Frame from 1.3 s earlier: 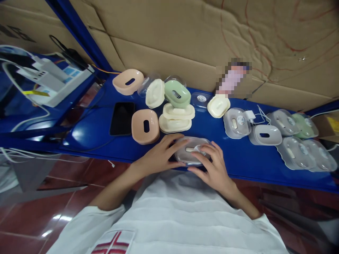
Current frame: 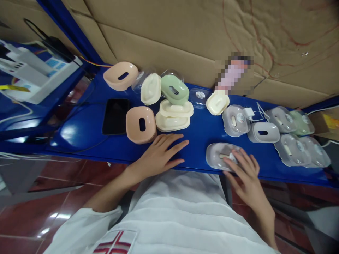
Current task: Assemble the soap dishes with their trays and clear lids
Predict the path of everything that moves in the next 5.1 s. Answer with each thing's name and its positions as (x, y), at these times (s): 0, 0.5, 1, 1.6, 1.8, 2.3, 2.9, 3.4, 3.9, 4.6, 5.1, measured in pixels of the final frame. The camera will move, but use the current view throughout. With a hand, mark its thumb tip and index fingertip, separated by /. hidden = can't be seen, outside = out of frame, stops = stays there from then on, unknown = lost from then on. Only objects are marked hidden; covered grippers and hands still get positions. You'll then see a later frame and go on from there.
lavender soap dish: (224, 157) (253, 151) stops
clear lid with sticker: (225, 155) (256, 149) stops
peach soap dish: (141, 124) (141, 124) (142, 123) (186, 137) (189, 139) (187, 141) (187, 140) (188, 141) (187, 142) (184, 141) (191, 143)
clear lid with sticker: (199, 97) (199, 97) (199, 97) (199, 97) (199, 97) (199, 97) (199, 97) (199, 99) (199, 97) (185, 138) (191, 140)
cream drip tray: (173, 122) (182, 136) (182, 138) (197, 152) (191, 152) (187, 142) (187, 140) (188, 141) (188, 141) hidden hidden
left hand: (182, 158)/(187, 142) (179, 155)/(190, 150) (129, 141)/(142, 131) (197, 155)/(203, 146) (183, 155)/(189, 147) (180, 151)/(185, 148) (180, 152)/(180, 150) (180, 153)/(181, 151) (178, 152)/(181, 151) (180, 152)/(183, 141) (181, 153)/(187, 145)
right hand: (227, 170)/(224, 158) (198, 147)/(189, 133) (190, 155)/(184, 141) (196, 158)/(197, 141) (195, 157)/(196, 143) (196, 156)/(193, 145) (196, 154)/(192, 145) (199, 111)/(197, 92) (199, 113)/(198, 91) (190, 153)/(181, 139) (199, 159)/(196, 145)

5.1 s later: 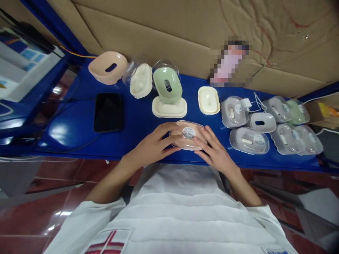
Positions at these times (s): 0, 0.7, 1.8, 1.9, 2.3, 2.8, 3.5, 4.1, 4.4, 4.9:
peach soap dish: (188, 136) (192, 138) (302, 122) stops
clear lid with sticker: (188, 133) (191, 135) (304, 119) stops
cream drip tray: (209, 100) (209, 100) (209, 100) (209, 100) (209, 100) (203, 135) (183, 145) (186, 139) stops
lavender soap dish: (262, 122) (262, 122) (262, 122) (262, 122) (261, 117) (250, 129) (218, 126) (190, 138) stops
left hand: (179, 147)/(185, 139) (178, 147)/(182, 140) (178, 146)/(180, 143) (178, 146)/(180, 144) (203, 128)/(208, 122) (195, 144)/(203, 127) (174, 156)/(178, 138) (173, 151)/(183, 149) (175, 150)/(180, 148) (141, 75)/(129, 61)
right hand: (197, 152)/(194, 138) (195, 152)/(196, 133) (271, 125)/(275, 122) (254, 125)/(255, 123) (257, 118)/(259, 116) (242, 154)/(255, 142) (209, 142)/(211, 131) (196, 155)/(189, 148) (193, 156)/(188, 148) (194, 154)/(188, 146)

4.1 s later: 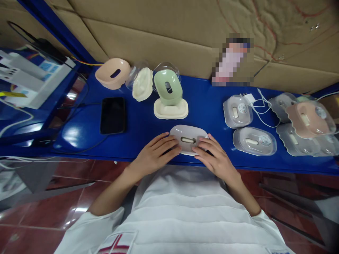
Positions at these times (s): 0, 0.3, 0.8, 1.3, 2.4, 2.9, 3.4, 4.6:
lavender soap dish: (189, 139) (188, 139) (187, 137) (187, 137) (189, 136) (189, 135) (190, 135) (211, 109)
clear lid with sticker: (132, 77) (132, 77) (133, 73) (136, 70) (190, 133) (189, 132) (191, 132) (212, 105)
left hand: (174, 152)/(184, 150) (177, 151)/(182, 149) (142, 79)/(130, 66) (140, 77)/(134, 72) (172, 144)/(179, 141) (177, 146)/(178, 142) (177, 145)/(180, 140) (164, 67)/(158, 72)
right hand: (198, 156)/(190, 149) (195, 157)/(189, 149) (196, 154)/(190, 147) (196, 153)/(191, 146) (197, 153)/(197, 137) (198, 152)/(197, 138) (198, 151)/(197, 138) (201, 141)/(200, 129)

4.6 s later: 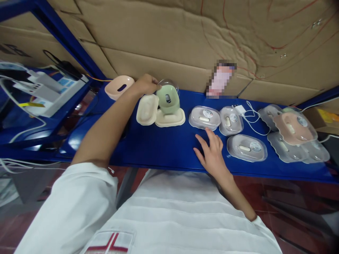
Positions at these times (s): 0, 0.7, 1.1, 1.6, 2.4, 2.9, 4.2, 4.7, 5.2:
green soap dish: (168, 99) (168, 99) (168, 99) (168, 99) (168, 99) (169, 101) (184, 141) (189, 142) (189, 144)
cream drip tray: (170, 119) (170, 119) (170, 119) (182, 146) (183, 146) (183, 146) hidden (194, 155) (191, 156)
clear lid with sticker: (167, 85) (159, 74) (160, 92) (156, 131) (192, 152) (206, 140) (215, 137) stops
left hand: (164, 84)/(159, 88) (153, 71)/(154, 68) (144, 91)/(150, 74) (133, 136)/(137, 120) (172, 156)/(184, 154) (161, 120)/(174, 111) (200, 157)/(198, 151) (181, 156)/(186, 147) (181, 157)/(184, 151)
right hand: (197, 148)/(195, 137) (195, 148)/(189, 138) (176, 143)/(170, 130) (185, 161)/(184, 151) (195, 173)/(197, 149) (209, 153)/(212, 139) (193, 164)/(195, 148) (207, 151)/(207, 143) (194, 161)/(193, 151)

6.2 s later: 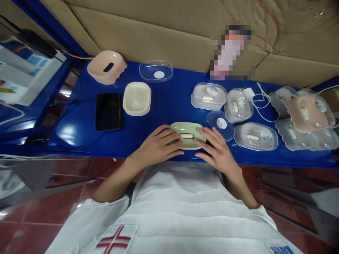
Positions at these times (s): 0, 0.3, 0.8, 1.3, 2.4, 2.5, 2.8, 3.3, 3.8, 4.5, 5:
green soap dish: (187, 135) (183, 129) (189, 137) (188, 137) (187, 134) (186, 132) (168, 102) (186, 80) stops
cream drip tray: (186, 135) (183, 130) (190, 137) hidden hidden hidden hidden hidden hidden hidden hidden
clear lid with sticker: (219, 125) (217, 125) (206, 130) (190, 134) (188, 131) (186, 130) (167, 99) (187, 76) stops
cream drip tray: (137, 98) (137, 98) (137, 98) (137, 98) (137, 98) (137, 98) (137, 98) (139, 101) (181, 131) (191, 131) (182, 129)
peach soap dish: (107, 67) (107, 67) (107, 67) (107, 67) (107, 67) (107, 67) (107, 67) (107, 67) (105, 58) (190, 128) (182, 128)
left hand: (183, 151)/(181, 145) (179, 143)/(179, 140) (180, 149)/(185, 135) (181, 150)/(185, 136) (179, 147)/(180, 137) (177, 145)/(178, 135) (168, 117)/(165, 105) (160, 120)/(159, 105) (139, 68)/(127, 62) (176, 141)/(190, 138) (175, 139)/(182, 135)
right hand: (197, 154)/(193, 142) (212, 137)/(217, 121) (210, 144)/(212, 128) (194, 155)/(192, 138) (194, 151)/(191, 136) (194, 149)/(194, 131) (193, 147)/(192, 128) (194, 147)/(190, 130) (194, 148)/(188, 134) (198, 148)/(201, 135) (194, 144)/(190, 134)

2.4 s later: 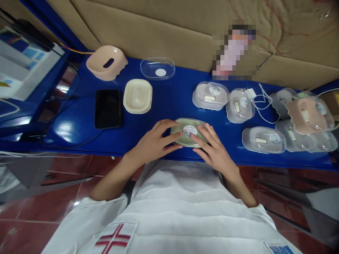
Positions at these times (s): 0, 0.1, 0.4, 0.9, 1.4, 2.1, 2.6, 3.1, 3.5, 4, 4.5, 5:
green soap dish: (189, 133) (187, 131) (170, 100) (189, 78) stops
clear lid with sticker: (190, 131) (187, 129) (169, 97) (190, 74) stops
cream drip tray: (138, 96) (138, 96) (138, 96) (141, 98) (183, 128) (193, 129) (184, 128) (186, 133) stops
peach soap dish: (107, 63) (107, 63) (107, 63) (107, 63) (104, 52) (192, 128) (184, 127) (187, 132) stops
clear lid with sticker: (157, 68) (157, 68) (157, 68) (157, 68) (157, 68) (157, 68) (157, 68) (157, 68) (157, 68) (154, 77) (196, 170) (200, 139)
left hand: (180, 146)/(182, 136) (178, 143)/(179, 134) (169, 116)/(166, 103) (161, 118)/(160, 103) (141, 64)/(128, 58) (177, 140)/(191, 137) (176, 138)/(183, 134) (181, 144)/(183, 142) (181, 146)/(181, 143) (155, 86)/(157, 84) (182, 138)/(197, 142) (186, 153)/(188, 123)
right hand: (194, 150)/(192, 135) (194, 148)/(196, 130) (194, 147)/(193, 128) (194, 147)/(191, 129) (194, 147)/(189, 133) (199, 147)/(203, 135) (195, 144)/(191, 133) (196, 147)/(190, 141) (196, 146)/(191, 142) (196, 145)/(192, 140) (191, 162)/(200, 145) (199, 157)/(216, 137)

